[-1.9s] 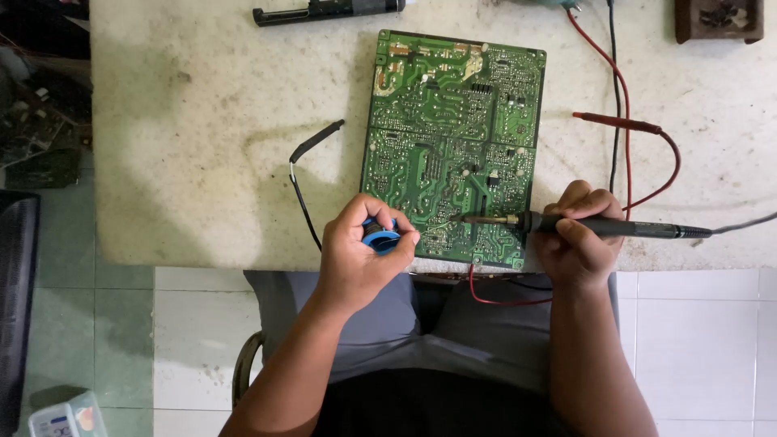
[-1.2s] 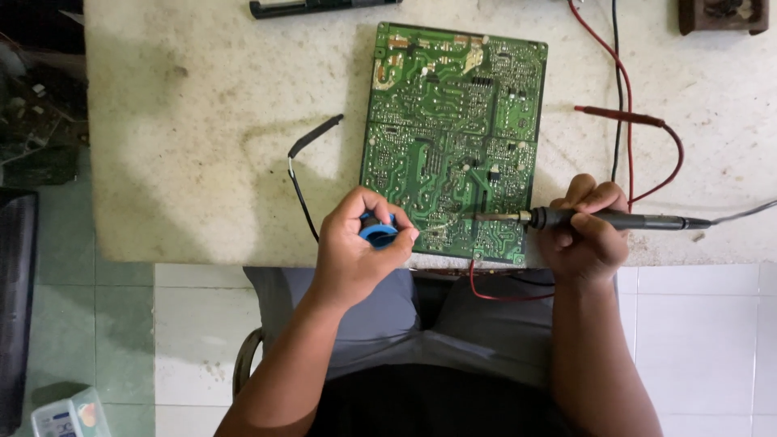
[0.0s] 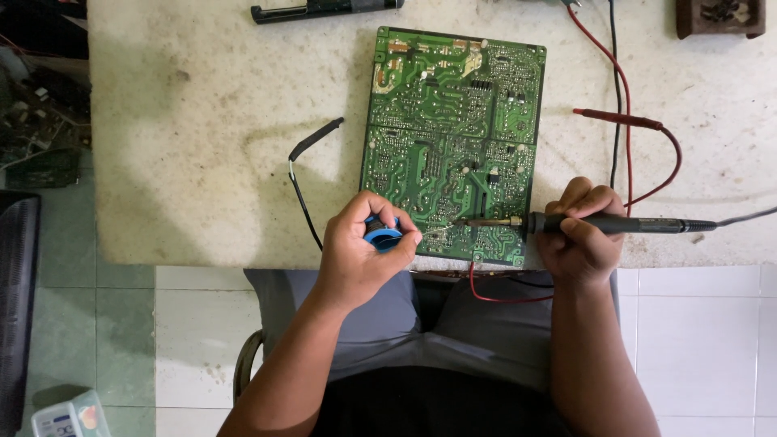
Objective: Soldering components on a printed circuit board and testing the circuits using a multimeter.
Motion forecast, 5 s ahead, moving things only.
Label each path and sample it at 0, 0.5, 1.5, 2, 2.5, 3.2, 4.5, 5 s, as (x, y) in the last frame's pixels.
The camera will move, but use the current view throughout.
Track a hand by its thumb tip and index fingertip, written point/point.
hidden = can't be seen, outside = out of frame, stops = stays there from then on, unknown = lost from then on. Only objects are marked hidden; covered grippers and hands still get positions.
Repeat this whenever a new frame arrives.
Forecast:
black soldering iron: (592, 223) (593, 223) (592, 223) (592, 224) (596, 221) (583, 211) stops
blue spool of solder wire: (382, 234) (382, 234) (382, 234) (381, 232) (371, 236) (359, 252) (384, 197) (383, 199)
left hand: (415, 238)/(391, 232) (416, 238)/(392, 232) (415, 237)/(391, 231) (414, 235)/(390, 231) (409, 235)/(379, 236) (402, 241)/(368, 251) (418, 193)/(394, 194) (419, 193)/(394, 194)
right hand: (559, 226)/(579, 223) (558, 225)/(578, 223) (557, 225)/(577, 222) (558, 226)/(578, 223) (571, 223)/(587, 219) (564, 215)/(576, 202) (559, 202)/(579, 202) (556, 201)/(574, 201)

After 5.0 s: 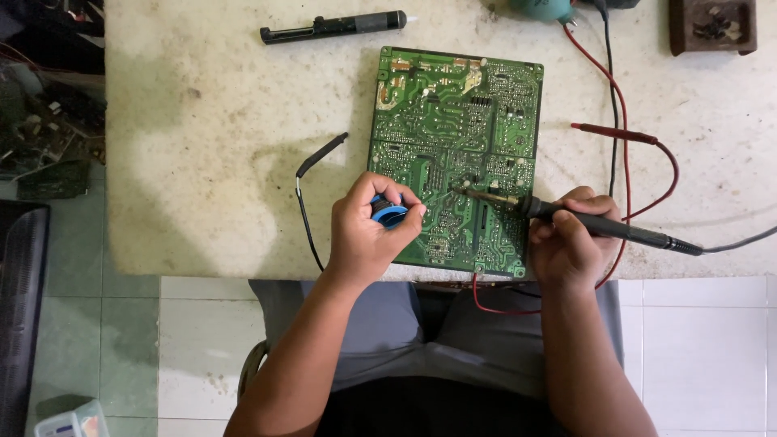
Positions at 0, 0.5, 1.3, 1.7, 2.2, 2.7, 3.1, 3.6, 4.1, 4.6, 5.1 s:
blue spool of solder wire: (387, 212) (388, 214) (387, 214) (387, 214) (387, 214) (386, 215) (381, 215) (369, 224) (369, 231) (367, 230) (182, 209)
left hand: (422, 207)/(398, 208) (420, 209)/(398, 208) (420, 209)/(396, 209) (421, 209)/(397, 210) (421, 211)/(397, 210) (420, 209)/(396, 209) (418, 213)/(393, 206) (407, 226)/(386, 207) (401, 222)/(400, 220) (400, 219)/(396, 218) (201, 177)/(192, 184)
right hand: (556, 214)/(574, 214) (554, 213)/(573, 214) (553, 213)/(572, 213) (552, 213)/(571, 213) (552, 212)/(569, 213) (552, 212)/(571, 213) (554, 212)/(571, 213) (554, 212)/(571, 213) (554, 213)/(571, 213) (558, 216)/(574, 216) (572, 219)/(585, 212)

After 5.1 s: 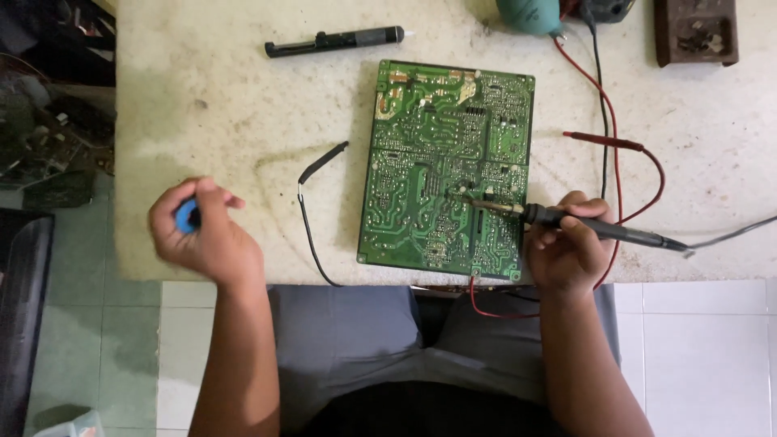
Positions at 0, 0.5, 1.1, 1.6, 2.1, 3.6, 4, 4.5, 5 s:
black soldering iron: (578, 223) (572, 219) (573, 218) (574, 219) (573, 219) (567, 222) (550, 215) (545, 226) (540, 227)
blue spool of solder wire: (188, 215) (251, 194) (250, 195) (251, 196) (253, 195) (338, 305) (347, 298) stops
left hand: (206, 184)/(197, 191) (273, 173)/(264, 173) (271, 175)/(262, 175) (271, 176)/(262, 175) (274, 175)/(265, 176) (361, 282)/(356, 286) (367, 276)/(364, 277) stops
right hand: (563, 223)/(576, 216) (563, 220)/(570, 209) (561, 220)/(567, 209) (564, 219)/(567, 209) (566, 219)/(568, 208) (551, 226)/(558, 213) (519, 216)/(527, 207) (506, 224)/(516, 218) (499, 226)/(510, 221)

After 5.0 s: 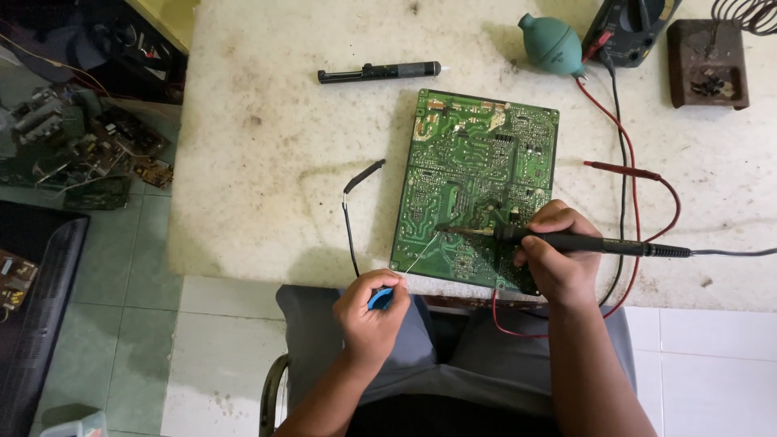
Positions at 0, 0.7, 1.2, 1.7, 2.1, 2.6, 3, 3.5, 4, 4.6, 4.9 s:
black soldering iron: (565, 240) (565, 241) (564, 242) (563, 241) (562, 240) (563, 240) (584, 232) (618, 244) stops
blue spool of solder wire: (380, 297) (380, 298) (380, 298) (380, 298) (382, 299) (382, 299) (324, 290) (290, 211) stops
left hand: (398, 279)/(398, 282) (397, 280)/(397, 281) (398, 279)/(399, 282) (399, 279)/(399, 280) (400, 280)/(400, 280) (401, 280)/(400, 282) (345, 259)/(348, 272) (310, 197)/(304, 195) stops
right hand: (525, 239)/(536, 234) (525, 239)/(536, 235) (525, 240)/(537, 236) (524, 240)/(536, 236) (523, 240)/(537, 235) (523, 239)/(537, 235) (566, 235)/(577, 227) (612, 244)/(611, 235) stops

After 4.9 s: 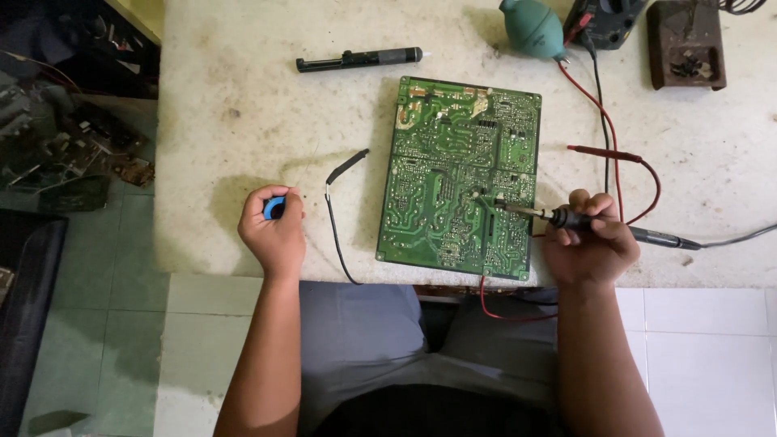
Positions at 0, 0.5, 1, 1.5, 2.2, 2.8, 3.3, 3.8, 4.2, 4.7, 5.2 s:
black soldering iron: (600, 226) (599, 225) (599, 225) (614, 245) (604, 222) (601, 215) (594, 212) stops
blue spool of solder wire: (274, 208) (275, 208) (268, 209) (247, 243) (414, 207) (424, 205) stops
left hand: (293, 191)/(287, 191) (291, 192)/(287, 194) (286, 193)/(282, 196) (273, 221)/(259, 227) (433, 194)/(428, 199) (443, 194)/(439, 200) stops
right hand: (596, 230)/(593, 217) (594, 226)/(593, 216) (594, 226)/(592, 216) (607, 249)/(593, 233) (613, 216)/(590, 195) (562, 203)/(578, 200) (546, 197)/(565, 197) stops

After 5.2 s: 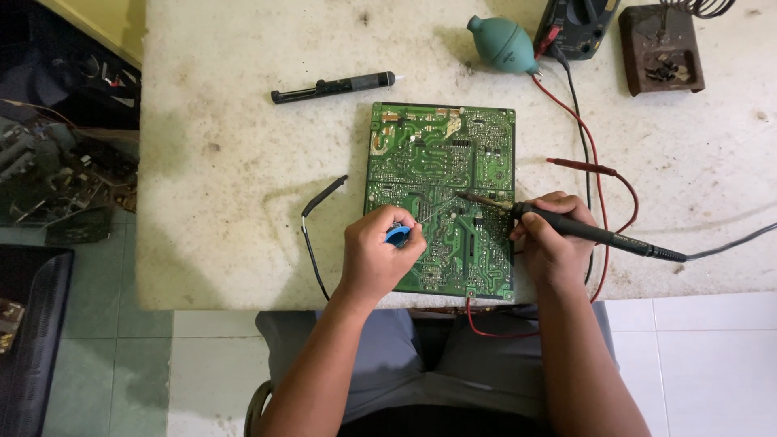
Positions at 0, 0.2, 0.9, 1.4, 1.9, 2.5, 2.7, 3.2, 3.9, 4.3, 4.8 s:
blue spool of solder wire: (397, 234) (398, 235) (397, 234) (398, 233) (398, 234) (212, 252) (237, 246) (266, 241) stops
left hand: (415, 224)/(412, 230) (415, 223)/(411, 230) (415, 224)/(411, 229) (415, 222)/(411, 229) (415, 224)/(411, 229) (235, 220)/(222, 237) (257, 229)/(246, 233) (280, 225)/(274, 227) stops
right hand: (523, 215)/(539, 213) (523, 217)/(539, 213) (523, 216)/(540, 212) (521, 217)/(539, 213) (522, 216)/(540, 214) (547, 219)/(561, 210) stops

